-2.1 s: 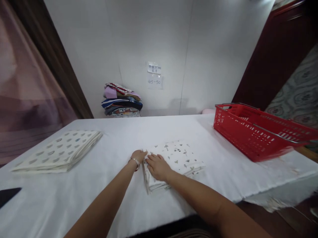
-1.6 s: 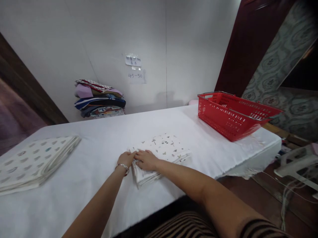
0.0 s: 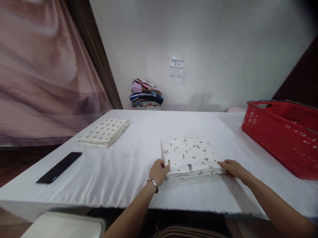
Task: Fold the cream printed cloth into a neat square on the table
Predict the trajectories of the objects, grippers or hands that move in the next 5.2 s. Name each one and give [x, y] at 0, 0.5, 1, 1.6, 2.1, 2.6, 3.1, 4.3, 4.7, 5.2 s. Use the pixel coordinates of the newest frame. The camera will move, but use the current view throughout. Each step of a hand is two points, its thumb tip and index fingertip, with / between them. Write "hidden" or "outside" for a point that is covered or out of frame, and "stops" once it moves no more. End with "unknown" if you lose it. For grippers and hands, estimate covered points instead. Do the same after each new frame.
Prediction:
cream cloth with small animal prints: [190, 156] [191, 156] [191, 156] [184, 154] [180, 154] stops
left hand: [168, 166]/[164, 167] [171, 161]/[162, 155] [172, 157]/[169, 160] [165, 151]/[161, 153] [158, 156]/[154, 154] [158, 164]/[158, 159] [159, 165]/[162, 166] [154, 168]/[157, 164] [171, 145]/[171, 138] [172, 147]/[165, 140]
right hand: [217, 162]/[223, 168] [216, 158]/[215, 159] [217, 157]/[217, 154] [207, 161]/[210, 154] [203, 159]/[208, 151] [205, 162]/[203, 155] [202, 166]/[199, 165] [203, 172]/[195, 165] [186, 146]/[184, 140] [183, 148]/[187, 142]

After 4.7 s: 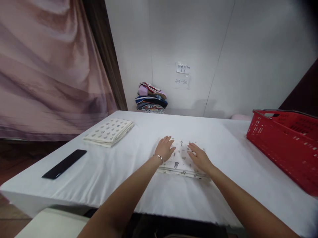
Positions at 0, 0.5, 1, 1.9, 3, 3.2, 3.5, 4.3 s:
cream cloth with small animal prints: [181, 157] [180, 158] [180, 158] [183, 158] [185, 145] [183, 147] [183, 145] [182, 144]
left hand: [174, 149]/[174, 142] [174, 151]/[168, 143] [174, 145]/[166, 139] [171, 144]/[165, 138] [168, 133]/[162, 135] [169, 137]/[162, 135] [166, 148]/[159, 141] [177, 154]/[179, 153]
right hand: [189, 151]/[187, 145] [186, 154]/[190, 147] [186, 154]/[190, 147] [195, 150]/[197, 145] [201, 138]/[205, 136] [200, 141]/[205, 140] [201, 151]/[207, 149] [192, 155]/[189, 152]

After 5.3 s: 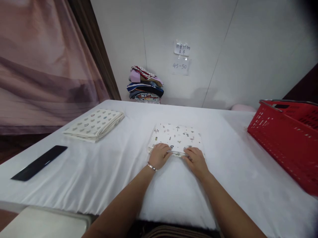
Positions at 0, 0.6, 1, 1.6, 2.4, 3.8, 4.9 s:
left hand: [172, 152]/[172, 150] [172, 150]/[172, 150] [172, 151]/[173, 148] [172, 151]/[174, 150] [169, 156]/[172, 153] [153, 146]/[150, 141] [150, 150]/[150, 146]
right hand: [184, 156]/[183, 152] [186, 153]/[183, 151] [186, 153]/[184, 149] [187, 153]/[183, 150] [185, 158]/[181, 155] [197, 152]/[201, 145] [152, 141]/[153, 135]

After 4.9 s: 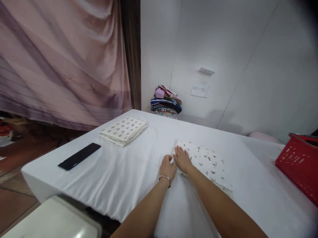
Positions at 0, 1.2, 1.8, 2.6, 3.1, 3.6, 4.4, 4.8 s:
cream cloth with small animal prints: [201, 164] [196, 162] [194, 163] stops
right hand: [174, 155]/[175, 149] [180, 149]/[176, 148] [179, 149]/[178, 150] [178, 148]/[174, 149] [179, 148]/[175, 149] [178, 150]/[175, 151] [180, 140]/[179, 143] [177, 141]/[180, 145]

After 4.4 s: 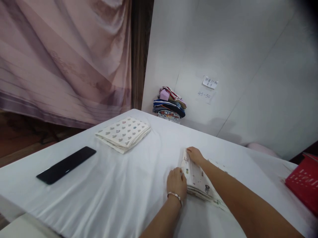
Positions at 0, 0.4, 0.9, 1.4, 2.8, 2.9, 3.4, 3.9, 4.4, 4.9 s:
cream cloth with small animal prints: [205, 179] [205, 180] [205, 181] [207, 181] [208, 175] [206, 175] [211, 177] [212, 177] [217, 183] [225, 187]
left hand: [181, 176]/[183, 175] [181, 176]/[183, 175] [181, 176]/[183, 176] [182, 176]/[183, 175] [182, 173]/[183, 174] [182, 172]/[183, 173] [182, 172]/[182, 172] [182, 171]/[181, 169] [187, 179]/[188, 174] [203, 202]/[209, 201]
right hand: [188, 150]/[186, 152] [185, 150]/[187, 155] [188, 153]/[188, 156] [187, 151]/[185, 149] [181, 155]/[183, 149] [180, 156]/[183, 149] [204, 172]/[205, 161] [241, 197]/[240, 195] [247, 201]/[246, 196] [270, 215]/[262, 205]

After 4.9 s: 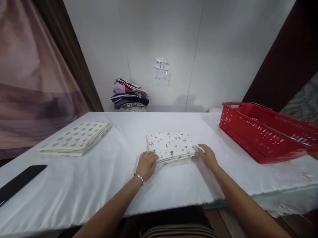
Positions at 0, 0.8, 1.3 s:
left hand: [154, 161]/[160, 159] [169, 158]/[169, 157] [168, 158]/[168, 157]
right hand: [198, 149]/[196, 146] [187, 153]/[182, 152] [187, 155]/[183, 153]

